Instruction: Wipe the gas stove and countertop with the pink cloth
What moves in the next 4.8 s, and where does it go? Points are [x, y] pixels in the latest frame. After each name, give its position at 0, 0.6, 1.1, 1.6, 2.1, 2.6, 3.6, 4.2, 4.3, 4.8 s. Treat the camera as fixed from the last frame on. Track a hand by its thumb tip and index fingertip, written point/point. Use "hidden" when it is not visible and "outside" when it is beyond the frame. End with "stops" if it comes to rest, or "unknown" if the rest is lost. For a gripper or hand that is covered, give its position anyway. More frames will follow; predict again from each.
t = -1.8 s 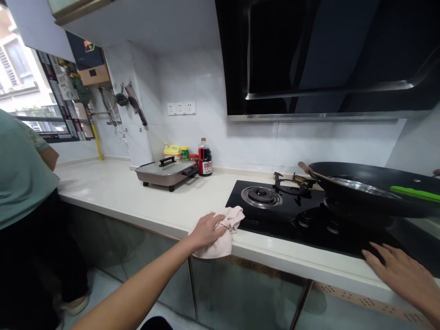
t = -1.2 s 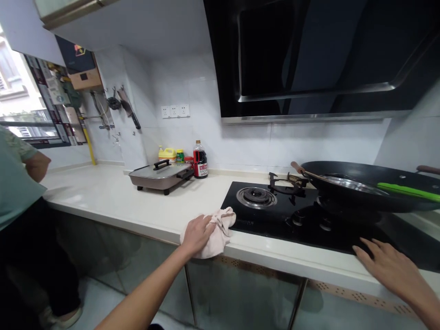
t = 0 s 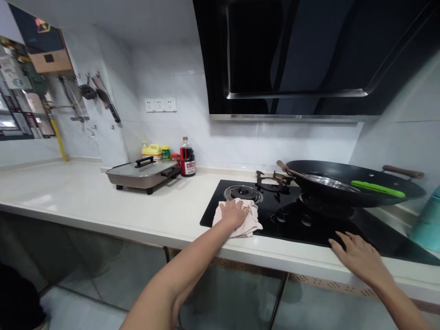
pink cloth: [239, 218] [260, 209] [266, 229] [274, 244] [264, 245] [268, 238] [333, 225] [332, 228] [324, 220] [310, 211]
left hand: [248, 208]/[243, 206] [271, 204]/[267, 201] [277, 226]/[276, 219] [283, 249]/[279, 224] [205, 217]/[205, 216] [207, 219]/[207, 216] stops
right hand: [332, 244]/[334, 234] [332, 240]/[337, 233] [333, 244]/[337, 234] [334, 247]/[335, 237] [259, 234]/[260, 219] [257, 229]/[256, 219] [315, 209]/[313, 208] [330, 227]/[329, 211] [331, 223]/[325, 210] [311, 209]/[304, 204]

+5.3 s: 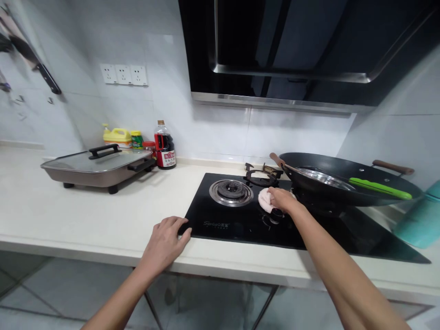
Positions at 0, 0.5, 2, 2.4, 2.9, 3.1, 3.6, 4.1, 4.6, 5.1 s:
pink cloth: [270, 200] [244, 214] [346, 252] [251, 235] [196, 226] [192, 240] [284, 255] [218, 256] [305, 257] [373, 259]
left hand: [188, 229]/[188, 224] [188, 229]/[188, 224] [188, 226]/[190, 224] [184, 225]/[188, 225] [175, 219]/[179, 212] [166, 217]/[176, 217] [175, 218]/[180, 225] [178, 219]/[181, 224] [179, 220]/[182, 224] [182, 221]/[184, 225]
right hand: [271, 202]/[265, 193] [231, 220]/[235, 207] [329, 246]/[327, 238] [241, 231]/[240, 222] [178, 229]/[182, 217] [177, 249]/[177, 236] [278, 252]/[272, 247] [203, 256]/[211, 247] [302, 256]/[297, 249] [368, 257]/[362, 251]

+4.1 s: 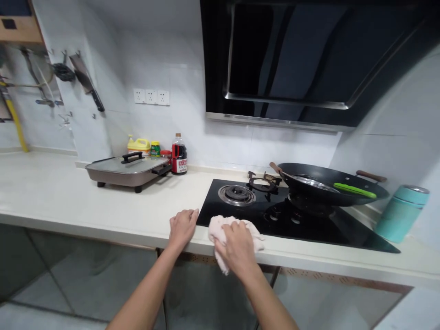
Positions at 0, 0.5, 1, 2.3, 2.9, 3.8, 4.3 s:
pink cloth: [230, 240] [300, 246] [357, 250] [307, 218] [300, 213] [254, 205] [219, 204]
left hand: [197, 211]/[198, 216] [197, 212]/[198, 217] [200, 213]/[200, 218] [203, 216]/[201, 220] [203, 217]/[202, 220] [203, 218]/[202, 219] [195, 214]/[197, 208]
right hand: [218, 239]/[224, 234] [298, 245]/[294, 240] [353, 248]/[349, 244] [300, 203]/[301, 206] [295, 206]/[303, 213] [250, 207]/[253, 200] [212, 206]/[217, 200]

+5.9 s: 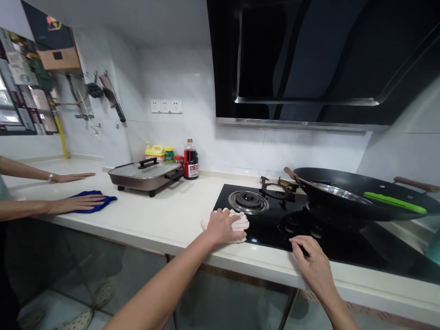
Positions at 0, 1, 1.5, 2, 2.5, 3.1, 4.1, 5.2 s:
pink cloth: [231, 225] [216, 234] [163, 225] [190, 263] [195, 255] [199, 256] [262, 285] [379, 303]
left hand: [246, 235]/[241, 220] [220, 235]/[221, 221] [170, 223]/[167, 216] [197, 266]/[200, 244] [178, 263]/[191, 237] [189, 269]/[200, 239] [217, 240]/[220, 225] [209, 227]/[207, 226]
right hand: [294, 244]/[288, 242] [305, 242]/[304, 241] [305, 245]/[304, 241] [304, 246]/[303, 243] [305, 246]/[304, 242] [303, 245]/[302, 241] [246, 278]/[248, 252] [381, 296]/[376, 272]

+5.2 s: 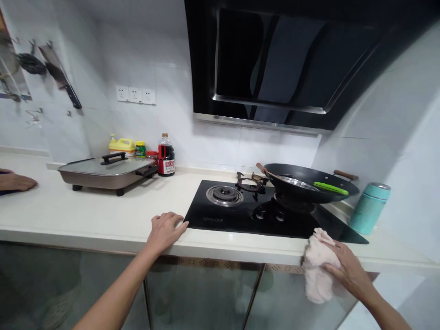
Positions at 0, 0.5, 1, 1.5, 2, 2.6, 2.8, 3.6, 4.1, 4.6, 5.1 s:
pink cloth: [320, 265] [297, 229] [295, 223] [283, 210] [271, 206] [257, 202] [246, 206] [279, 226] [292, 226] [284, 226] [276, 222]
right hand: [322, 259]/[320, 243] [293, 219]/[304, 213] [294, 219]/[293, 211] [281, 206]/[283, 206] unknown

